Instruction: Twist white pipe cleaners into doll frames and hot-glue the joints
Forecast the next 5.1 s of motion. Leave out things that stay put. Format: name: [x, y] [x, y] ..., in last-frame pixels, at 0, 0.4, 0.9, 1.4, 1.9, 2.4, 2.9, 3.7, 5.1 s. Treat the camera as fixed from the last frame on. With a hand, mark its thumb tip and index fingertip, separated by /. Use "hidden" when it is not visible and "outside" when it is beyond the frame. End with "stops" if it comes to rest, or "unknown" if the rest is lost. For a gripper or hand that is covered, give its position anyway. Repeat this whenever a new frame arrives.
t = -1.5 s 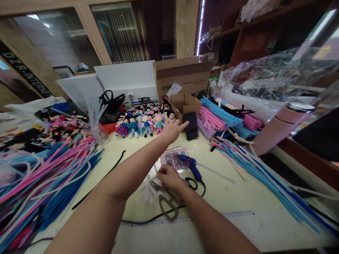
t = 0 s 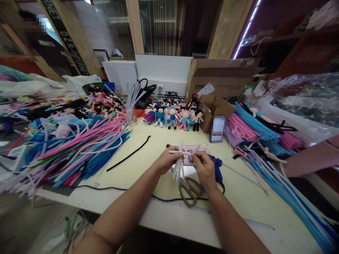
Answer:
white pipe cleaner doll frame: [180, 157] [179, 155] [181, 154] [182, 158] [186, 152] [179, 153] [180, 153] [181, 152] [179, 157]
left hand: [184, 154]/[183, 153] [182, 158]/[182, 155] [182, 159]/[183, 156] [180, 159]/[185, 155] [174, 145]/[178, 155] [183, 155]/[184, 155] stops
right hand: [192, 156]/[192, 157] [190, 155]/[190, 158] [192, 155]/[192, 157] [192, 155]/[192, 158] [199, 152]/[198, 155] [191, 156]/[190, 158] stops

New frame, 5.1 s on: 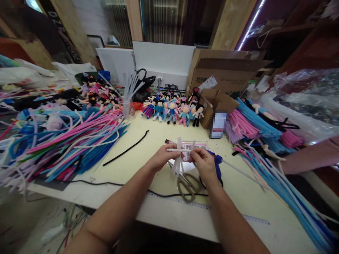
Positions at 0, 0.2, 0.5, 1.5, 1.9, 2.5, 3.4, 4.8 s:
white pipe cleaner doll frame: [179, 153] [179, 153] [180, 152] [165, 145] [166, 146] [167, 155] [168, 155] [175, 150]
olive-handled scissors: [185, 183] [185, 183] [185, 183] [180, 183] [186, 182] [197, 180] [197, 177] [192, 175]
left hand: [182, 153]/[184, 151] [183, 154]/[184, 151] [183, 154]/[186, 149] [173, 143]/[172, 141] [175, 146]/[174, 145] [179, 157]/[179, 155] [180, 158]/[181, 157] [181, 154]/[181, 151]
right hand: [191, 151]/[191, 152] [191, 151]/[191, 153] [192, 151]/[192, 154] [188, 190]/[184, 177] unknown

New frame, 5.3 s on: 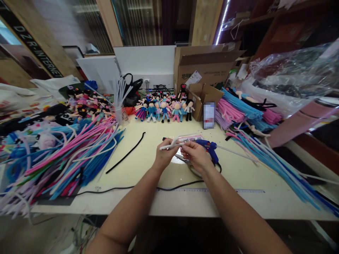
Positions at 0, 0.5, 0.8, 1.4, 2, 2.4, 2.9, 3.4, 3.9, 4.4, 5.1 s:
white pipe cleaner doll frame: [174, 144] [166, 141] stops
blue hot glue gun: [209, 147] [209, 147] [210, 146] [205, 138] [201, 141] stops
left hand: [180, 146]/[179, 144] [174, 141]/[174, 140] stops
right hand: [181, 146]/[183, 147] [201, 157]/[206, 164] [207, 151]/[211, 147] [200, 143]/[199, 141] [197, 145]/[196, 146] [196, 145]/[195, 145] [196, 145]/[195, 146] [197, 145]/[196, 148] stops

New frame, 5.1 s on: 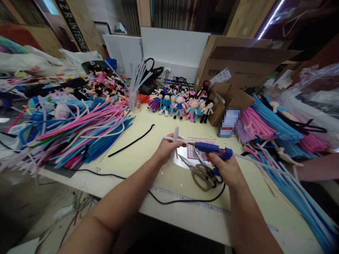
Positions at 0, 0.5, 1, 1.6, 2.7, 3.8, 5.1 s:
white pipe cleaner doll frame: [176, 138] [176, 139] [175, 139] [175, 138] [173, 138] [169, 136] [173, 138]
blue hot glue gun: [214, 150] [214, 151] [213, 151] [213, 151] [222, 158] [224, 161] [224, 161]
black-handled scissors: [207, 168] [207, 168] [207, 168] [207, 168] [207, 168] [201, 158] [193, 153]
left hand: [184, 143]/[183, 141] [183, 143]/[183, 140] [183, 142]/[183, 140] [183, 142]/[182, 140] [182, 141]/[181, 140] [178, 137]/[176, 135] [182, 142]/[181, 140]
right hand: [209, 153]/[209, 158] [208, 153]/[208, 156] [207, 154]/[206, 153] [208, 155]/[206, 155] [218, 162]/[219, 161] [196, 165]/[197, 163] [194, 153]/[190, 150]

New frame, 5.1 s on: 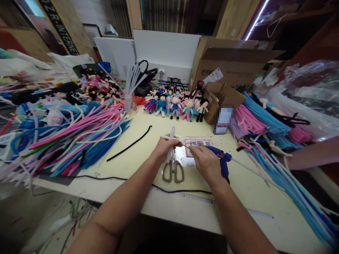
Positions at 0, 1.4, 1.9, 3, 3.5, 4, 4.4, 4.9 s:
black-handled scissors: [191, 151] [195, 157] [195, 158] [199, 166] [199, 169] [202, 175] stops
left hand: [180, 141]/[179, 140] [183, 144]/[182, 142] [185, 144]/[183, 142] [185, 146]/[183, 143] [179, 139]/[176, 137] stops
right hand: [193, 151]/[189, 148] [193, 154]/[189, 155] [193, 154]/[191, 159] [193, 155]/[189, 160] [198, 156]/[194, 150] outside/[327, 220] [240, 130]/[237, 118] [238, 123]/[237, 111]

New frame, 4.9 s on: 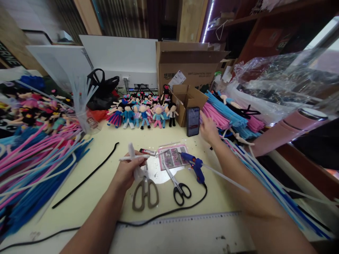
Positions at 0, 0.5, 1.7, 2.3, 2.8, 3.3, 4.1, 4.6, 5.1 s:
white pipe cleaner doll frame: [133, 157] [136, 164] [141, 163] [144, 162] [140, 161] [144, 163] [146, 161] [151, 166] [151, 166]
left hand: [144, 158]/[142, 157] [149, 169]/[147, 165] [150, 166]/[149, 169] [154, 169]/[154, 167] [150, 167]/[151, 165] [153, 169]/[153, 168] [152, 167]/[153, 168] [153, 175]/[151, 186] [145, 159]/[153, 163]

